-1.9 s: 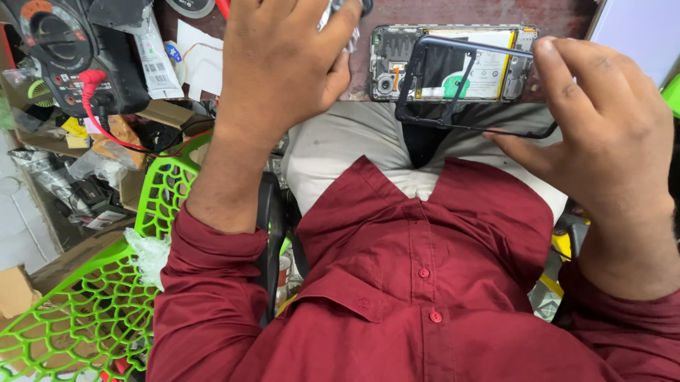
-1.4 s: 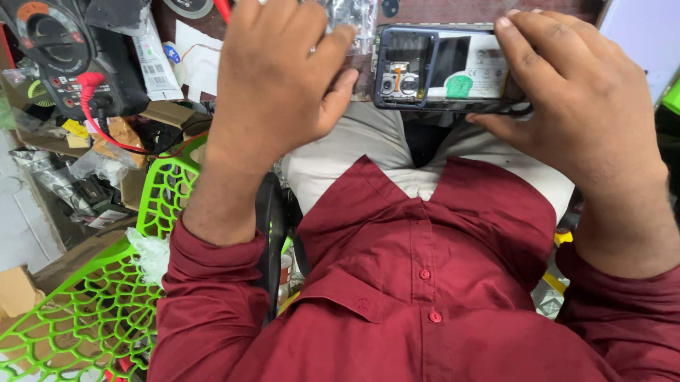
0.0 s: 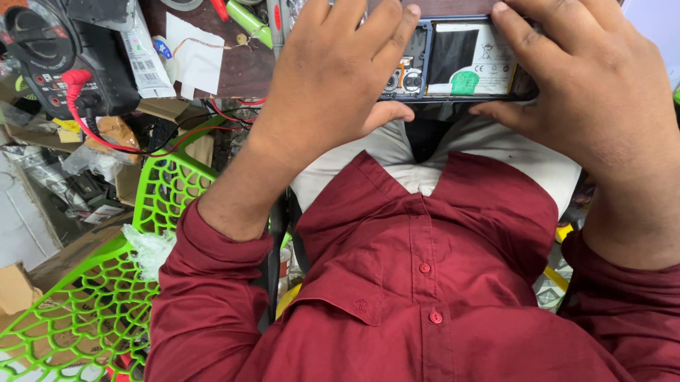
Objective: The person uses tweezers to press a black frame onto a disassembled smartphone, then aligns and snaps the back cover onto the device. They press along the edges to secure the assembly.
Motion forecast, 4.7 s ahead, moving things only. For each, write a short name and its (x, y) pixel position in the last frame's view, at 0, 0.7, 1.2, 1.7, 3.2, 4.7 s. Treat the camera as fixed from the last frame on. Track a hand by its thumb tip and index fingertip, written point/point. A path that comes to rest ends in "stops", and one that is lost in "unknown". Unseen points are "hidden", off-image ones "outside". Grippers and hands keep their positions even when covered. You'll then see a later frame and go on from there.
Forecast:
dark blue phone frame: (455, 59) (460, 55) (461, 53) (463, 53) (461, 54) (456, 76)
disassembled smartphone: (455, 59) (455, 59) (455, 59) (455, 59) (460, 55) (455, 74)
left hand: (402, 118)/(408, 9) (403, 113)/(415, 29) (399, 103)/(405, 27) (398, 101)/(405, 27) (397, 111)/(403, 68) (392, 96)/(391, 90)
right hand: (487, 109)/(498, 11) (439, 132)/(447, 61) (406, 117)/(414, 56) (406, 114)/(410, 55) (494, 101)/(524, 21) (506, 118)/(512, 33)

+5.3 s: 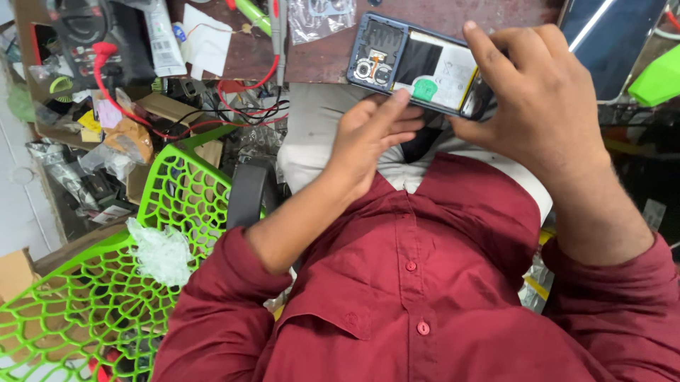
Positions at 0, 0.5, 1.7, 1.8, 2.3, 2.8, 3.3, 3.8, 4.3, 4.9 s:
dark blue phone frame: (421, 67) (445, 130) (458, 217) (459, 220) (454, 224) (460, 234) (465, 231) (466, 225) (461, 228) (455, 230)
disassembled smartphone: (421, 67) (446, 130) (458, 216) (459, 219) (454, 223) (460, 232) (465, 227) (466, 223) (461, 226) (456, 229)
left hand: (399, 92)/(410, 99) (438, 154)/(431, 153) (452, 225)/(435, 214) (452, 226)/(436, 214) (449, 229)/(438, 218) (460, 239)/(445, 227) (464, 236)/(441, 229) (461, 231)/(439, 223) (465, 237)/(454, 229) (444, 231)/(432, 231)
right hand: (460, 112)/(469, 30) (431, 213)/(493, 112) (492, 222)/(492, 211) (492, 223)/(493, 212) (489, 232)/(491, 224) (487, 243)/(489, 232) (485, 236)/(489, 228) (484, 230)/(484, 222) (470, 238)/(470, 225) (467, 243)/(466, 225)

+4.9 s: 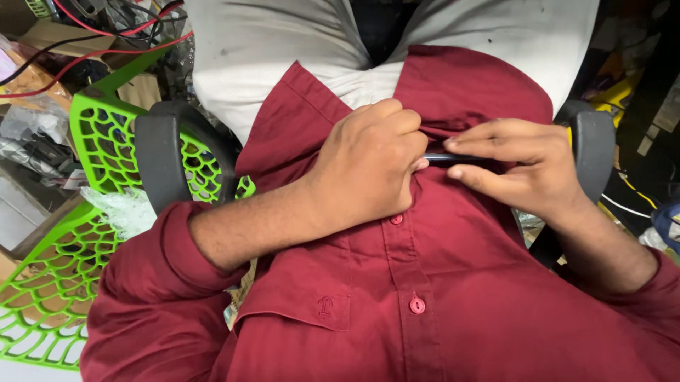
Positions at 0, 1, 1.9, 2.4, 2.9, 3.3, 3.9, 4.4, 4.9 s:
dark blue phone frame: (438, 157) (413, 144) (535, 130) (539, 120) (536, 123) (569, 106) (522, 139) (509, 152) (489, 142)
disassembled smartphone: (438, 157) (413, 146) (521, 143) (523, 136) (529, 129) (556, 113) (521, 140) (509, 152) (489, 142)
left hand: (422, 162)/(406, 166) (389, 154)/(382, 131) (513, 136)/(518, 122) (526, 121)/(531, 98) (574, 73)/(581, 60) (581, 77)/(582, 70) (512, 151)/(509, 134) (496, 156)/(487, 147) (477, 145)/(473, 138)
right hand: (454, 169)/(452, 146) (452, 148)/(451, 134) (560, 135)/(559, 108) (569, 127)/(564, 117) (596, 114)/(586, 99) (606, 122)/(596, 106) (533, 154)/(540, 132) (517, 158)/(526, 142) (489, 151)/(497, 133)

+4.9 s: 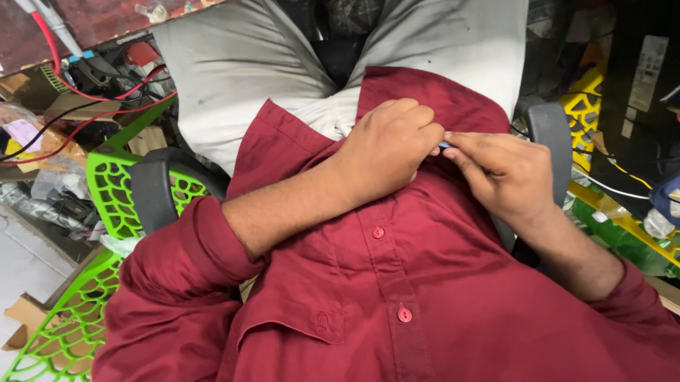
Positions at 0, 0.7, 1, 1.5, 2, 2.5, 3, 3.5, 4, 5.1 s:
dark blue phone frame: (444, 145) (406, 140) (409, 151) (422, 172) (434, 170) (443, 175) (449, 177) (425, 165) (400, 153) (360, 47)
disassembled smartphone: (444, 145) (406, 140) (409, 151) (422, 172) (434, 170) (443, 175) (449, 177) (425, 165) (400, 153) (360, 47)
left hand: (434, 149)/(428, 144) (402, 150)/(398, 132) (396, 162)/(394, 134) (420, 180)/(422, 160) (429, 175)/(433, 157) (438, 195)/(432, 160) (440, 194)/(433, 164) (421, 172)/(407, 152) (394, 158)/(373, 138) (277, 104)/(250, 78)
right hand: (447, 154)/(450, 136) (414, 152)/(417, 133) (432, 152)/(433, 137) (432, 166)/(437, 156) (445, 160)/(449, 156) (463, 170)/(465, 160) (472, 175)/(473, 162) (430, 194)/(433, 142) (420, 174)/(373, 133) (343, 122)/(313, 21)

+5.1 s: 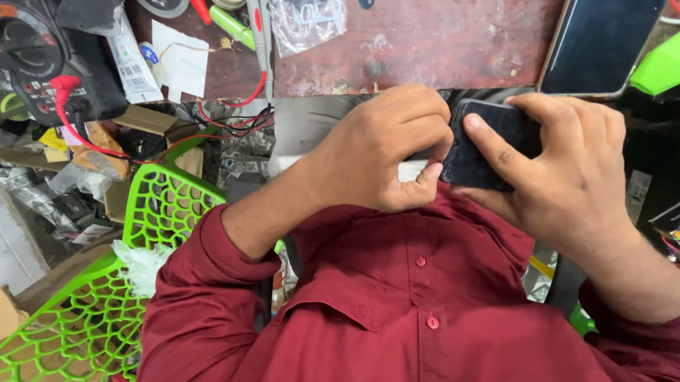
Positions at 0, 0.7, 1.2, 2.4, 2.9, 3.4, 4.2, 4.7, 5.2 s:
dark blue phone frame: (494, 146) (447, 71) (447, 68) (455, 59) (459, 63) (471, 64) (518, 117) (481, 210) (469, 212)
disassembled smartphone: (494, 146) (447, 71) (447, 68) (455, 59) (459, 63) (471, 64) (528, 127) (481, 210) (469, 212)
small SIM card tray: hidden hidden hidden hidden (384, 78) (379, 64) (386, 48) hidden hidden
left hand: (431, 170)/(430, 152) (389, 106)/(384, 85) (391, 106)/(386, 71) (403, 76)/(404, 65) (396, 80)/(401, 70) (373, 54)/(381, 48) (440, 103)/(441, 67) (468, 218)/(484, 200) (459, 218)/(477, 203)
right hand: (458, 191)/(468, 124) (423, 123)/(415, 46) (420, 120)/(410, 44) (424, 102)/(424, 36) (429, 108)/(429, 43) (442, 111)/(448, 43) (471, 167)/(561, 91) (473, 222)/(506, 191) (474, 214)/(485, 204)

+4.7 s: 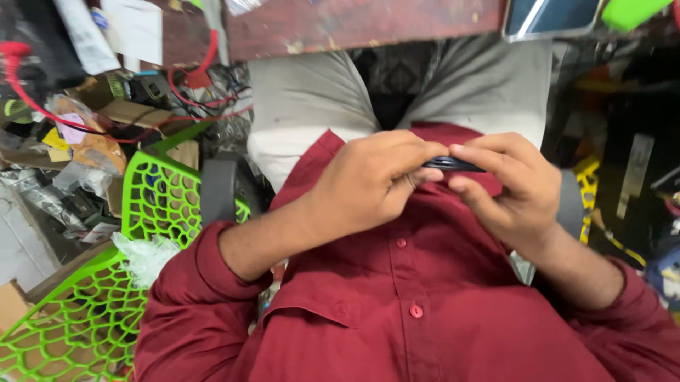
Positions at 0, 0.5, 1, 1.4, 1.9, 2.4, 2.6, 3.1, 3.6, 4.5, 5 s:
dark blue phone frame: (448, 163) (439, 169) (438, 167) (440, 166) (439, 161) (434, 155) (431, 155) (430, 150) (429, 146) (422, 140) (417, 139)
disassembled smartphone: (448, 163) (439, 169) (438, 167) (440, 165) (439, 161) (434, 155) (431, 155) (430, 150) (429, 146) (418, 143) (414, 143)
left hand: (433, 171)/(446, 149) (428, 176)/(443, 157) (421, 173)/(436, 155) (425, 173)/(433, 146) (428, 165)/(428, 151) (422, 158)/(424, 142) (415, 160)/(417, 139) (422, 155)/(422, 139) (419, 151)/(416, 139) (417, 142)/(416, 128) (413, 144)/(413, 127)
right hand: (445, 181)/(472, 141) (447, 174)/(456, 160) (444, 173)/(453, 155) (448, 172)/(453, 153) (439, 168)/(446, 155) (436, 165)/(442, 146) (441, 163)/(445, 145) (437, 157)/(441, 143) (431, 153)/(435, 140) (430, 147)/(434, 133) (426, 149)/(431, 130)

